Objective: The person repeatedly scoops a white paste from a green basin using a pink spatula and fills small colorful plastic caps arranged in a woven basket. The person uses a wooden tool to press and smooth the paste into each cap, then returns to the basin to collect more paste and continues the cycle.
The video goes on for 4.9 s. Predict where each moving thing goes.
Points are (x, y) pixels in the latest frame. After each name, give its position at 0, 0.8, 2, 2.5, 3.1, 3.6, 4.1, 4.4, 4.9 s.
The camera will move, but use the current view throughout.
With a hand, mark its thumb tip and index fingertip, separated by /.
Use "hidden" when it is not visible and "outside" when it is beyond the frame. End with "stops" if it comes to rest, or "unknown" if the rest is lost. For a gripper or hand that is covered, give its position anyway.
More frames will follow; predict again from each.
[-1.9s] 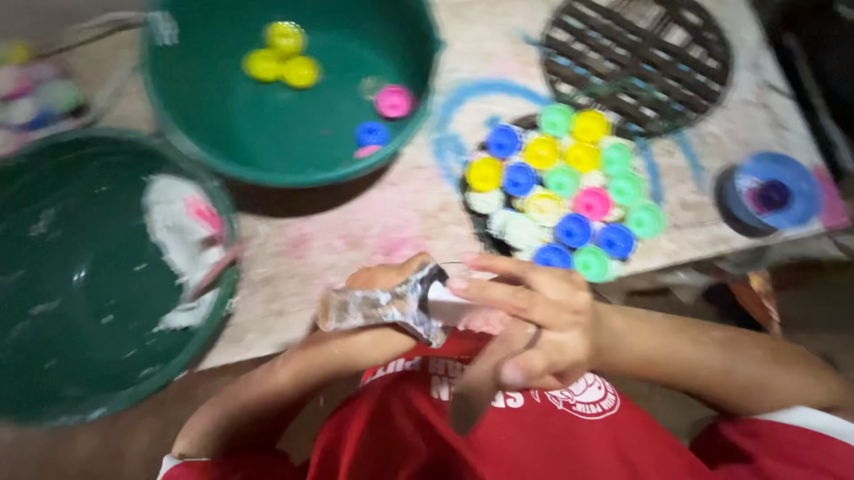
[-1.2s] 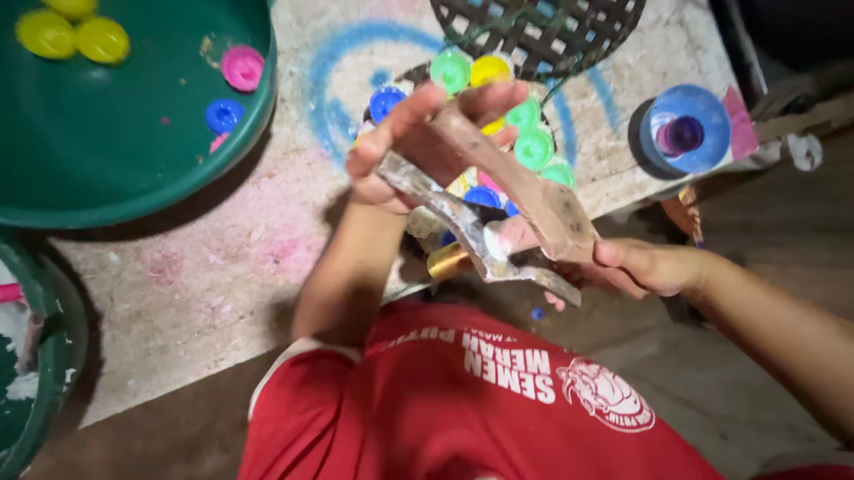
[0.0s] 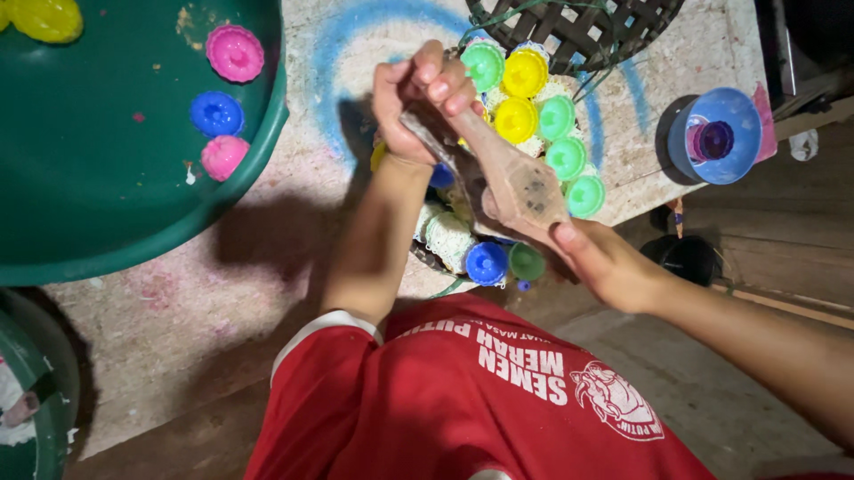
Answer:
wooden press handle with white plunger: (523, 193) (547, 158) (551, 124) (533, 118) (540, 118) (557, 106) (588, 104) (581, 130) (561, 131)
wooden press holder with brass cylinder: (470, 197) (490, 166) (512, 145) (500, 143) (508, 142) (517, 126) (542, 116) (549, 155) (536, 154)
left hand: (404, 60)/(423, 80) (437, 27)/(481, 40) (419, 13)/(448, 41) (417, 6)/(435, 31) (431, 4)/(446, 25) (454, 62)/(482, 70) (485, 141)/(487, 95) (475, 20)/(493, 48) (473, 29)/(474, 60)
right hand: (561, 223)/(552, 259) (589, 202)/(553, 220) (594, 149)/(597, 201) (569, 149)/(562, 171) (580, 144)/(577, 179) (595, 138)/(591, 177) (628, 139)/(599, 188) (621, 152)/(612, 200) (602, 160)/(607, 184)

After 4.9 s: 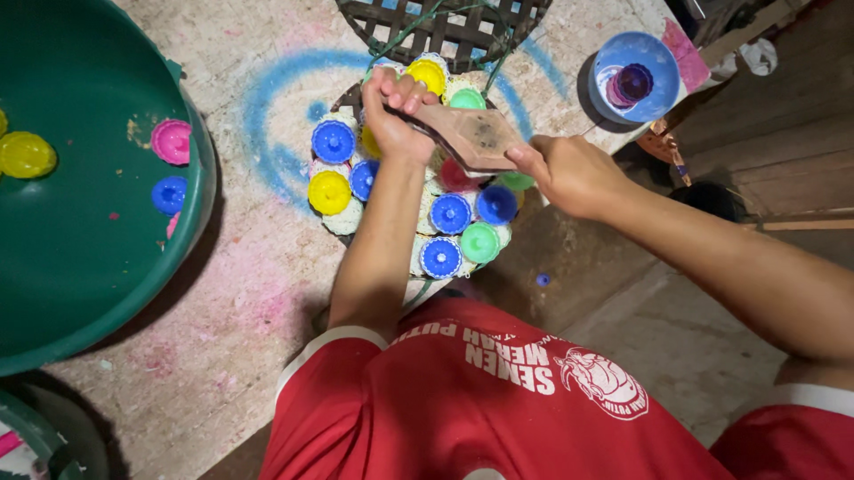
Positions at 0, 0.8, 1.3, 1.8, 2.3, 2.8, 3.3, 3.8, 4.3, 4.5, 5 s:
wooden press handle with white plunger: (476, 136) (484, 137) (526, 132) (620, 171) (462, 343) outside outside outside outside outside outside
wooden press holder with brass cylinder: (460, 161) (464, 160) (492, 140) (586, 176) (433, 303) outside outside outside outside outside outside
left hand: (375, 70)/(385, 94) (364, 86)/(422, 85) (425, 188)/(441, 155) (440, 212)/(452, 180) (479, 364)/(482, 335) outside outside outside outside outside outside
right hand: (515, 153)/(537, 173) (529, 153)/(538, 170) (560, 167)/(545, 189) (628, 233)/(578, 221) (524, 379)/(543, 302) outside outside outside outside outside outside

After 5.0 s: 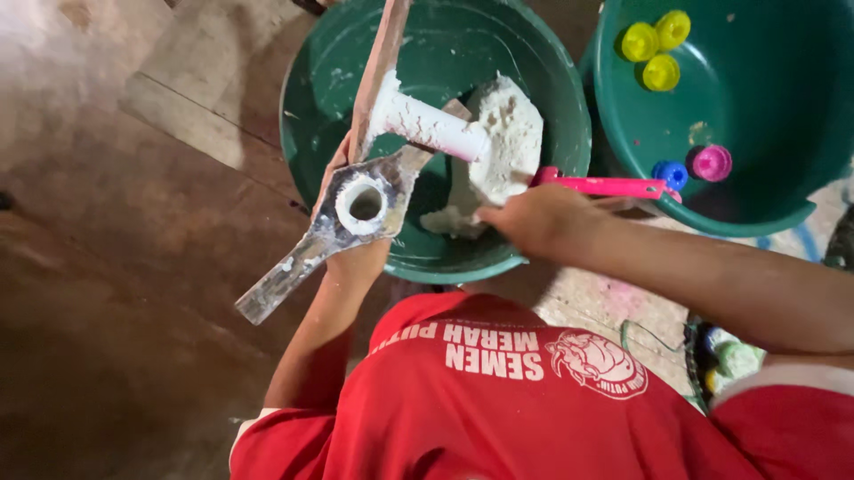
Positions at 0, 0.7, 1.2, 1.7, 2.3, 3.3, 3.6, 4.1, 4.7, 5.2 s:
wooden press handle with white plunger: (379, 96) (549, 171) (556, 120) (539, 114) (429, 25) (703, 151) outside (853, 437) outside outside
wooden press holder with brass cylinder: (362, 204) (469, 223) (467, 193) (457, 192) (409, 144) (521, 209) (612, 309) (740, 405) outside outside
wooden-handled scraper stick: (547, 213) (614, 223) (634, 176) (626, 209) (505, 201) (555, 206) (566, 207) stops
left hand: (401, 182)/(371, 147) (488, 241)/(484, 193) (492, 224)/(485, 170) (478, 221)/(481, 154) (431, 139)/(413, 103) (517, 258)/(551, 229) (639, 351)/(647, 317) (770, 461)/(779, 456) outside outside
right hand: (516, 228)/(485, 215) (547, 258)/(525, 223) (561, 224)/(551, 204) (548, 235)/(539, 203) (505, 215)/(488, 159) (736, 206)/(691, 80) outside outside outside outside

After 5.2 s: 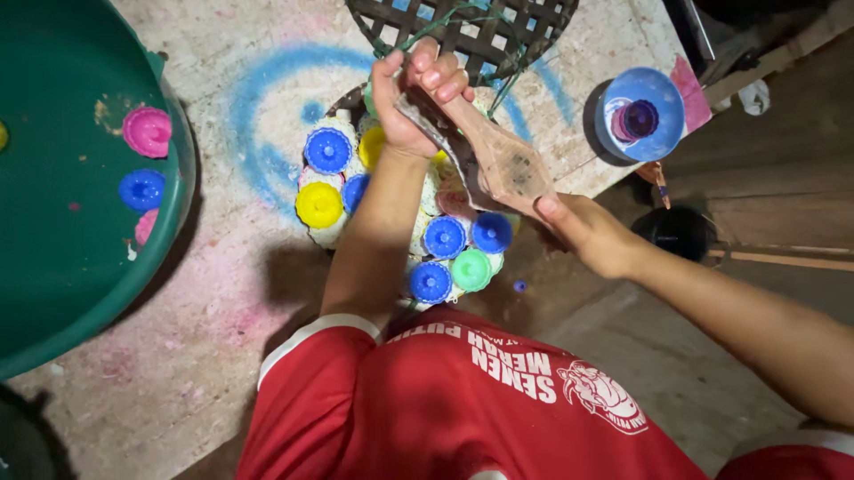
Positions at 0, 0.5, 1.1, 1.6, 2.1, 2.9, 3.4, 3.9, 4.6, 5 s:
wooden press handle with white plunger: (510, 168) (509, 156) (531, 145) (553, 151) (488, 189) (485, 183) (487, 179) (487, 167) (511, 153) (470, 206)
wooden press holder with brass cylinder: (464, 173) (461, 162) (480, 147) (501, 155) (455, 210) (458, 207) (461, 201) (458, 190) (476, 167) (445, 236)
left hand: (396, 53)/(416, 70) (395, 44)/(420, 58) (442, 120)/(458, 123) (442, 177)/(458, 123) (346, 106)/(379, 131) (364, 105)/(383, 124) (361, 97)/(381, 116) (359, 81)/(390, 95) (424, 220)/(411, 181) (334, 137)/(357, 155)
right hand: (546, 199)/(546, 236) (548, 188)/(547, 228) (572, 183)/(544, 213) (595, 200)/(542, 215) (533, 208)/(545, 245) (523, 199)/(534, 224) (520, 197)/(532, 224) (526, 185)/(538, 217) (548, 185)/(541, 220) (514, 210)/(527, 261)

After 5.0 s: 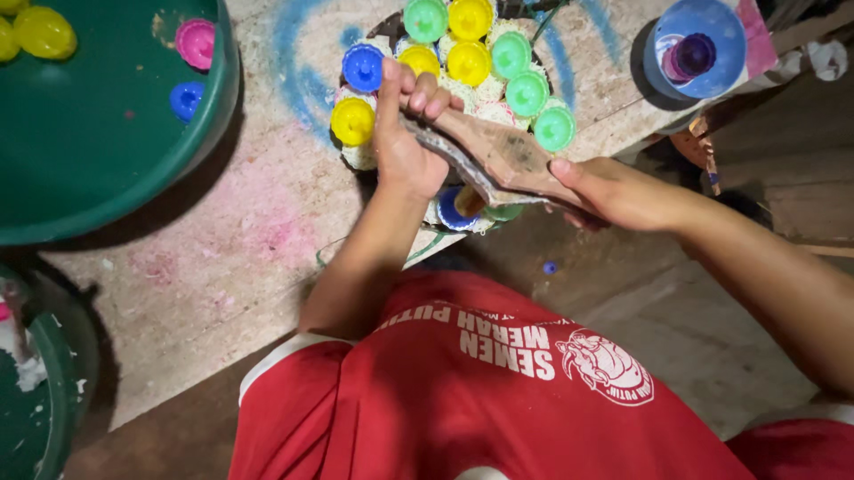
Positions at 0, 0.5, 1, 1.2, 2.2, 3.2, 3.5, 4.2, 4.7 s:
wooden press handle with white plunger: (511, 157) (485, 172) (497, 159) (503, 167) (600, 177) (625, 214) (620, 217) (586, 220) outside
wooden press holder with brass cylinder: (483, 187) (466, 199) (479, 182) (485, 192) (566, 185) (594, 206) (591, 208) (546, 227) outside
left hand: (383, 74)/(403, 96) (384, 96)/(397, 119) (413, 81)/(421, 103) (423, 90)/(428, 112) (446, 214)/(475, 176) (455, 218)/(460, 212) (442, 223)/(471, 202) (460, 243)/(494, 195) outside
right hand: (556, 165)/(563, 222) (531, 180)/(550, 215) (538, 176)/(542, 191) (547, 178)/(555, 200) (613, 234)/(561, 233) (627, 261)/(578, 246) (623, 264)/(574, 248) (583, 291)/(563, 258) outside

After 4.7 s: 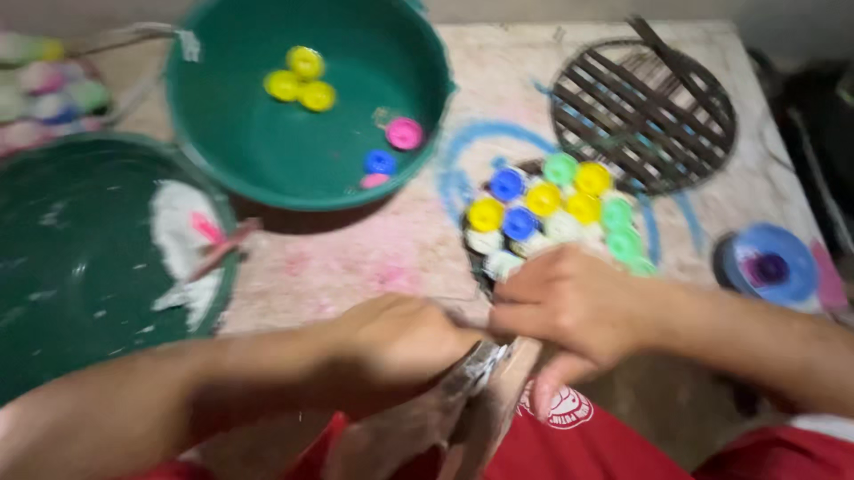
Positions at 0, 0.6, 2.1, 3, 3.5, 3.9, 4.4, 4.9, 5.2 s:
wooden press handle with white plunger: (496, 400) (153, 364) outside outside outside outside outside outside outside
wooden press holder with brass cylinder: (460, 384) outside (2, 472) outside (16, 412) (14, 399) outside outside outside
wooden-handled scraper stick: (222, 251) (222, 251) (251, 267) (223, 247) (219, 255) (185, 276) (172, 333) (181, 321) (179, 301)
left hand: (448, 390)/(456, 375) outside/(29, 452) outside outside (58, 403)/(25, 363) (47, 392)/outside outside outside outside
right hand: (526, 391)/(519, 334) (162, 307)/(166, 297) (169, 328)/(164, 320) (84, 358)/(73, 347) (87, 378)/(47, 372) (40, 399)/(10, 390) (102, 376)/(39, 369) (99, 368)/(72, 360) (89, 356)/(84, 345)

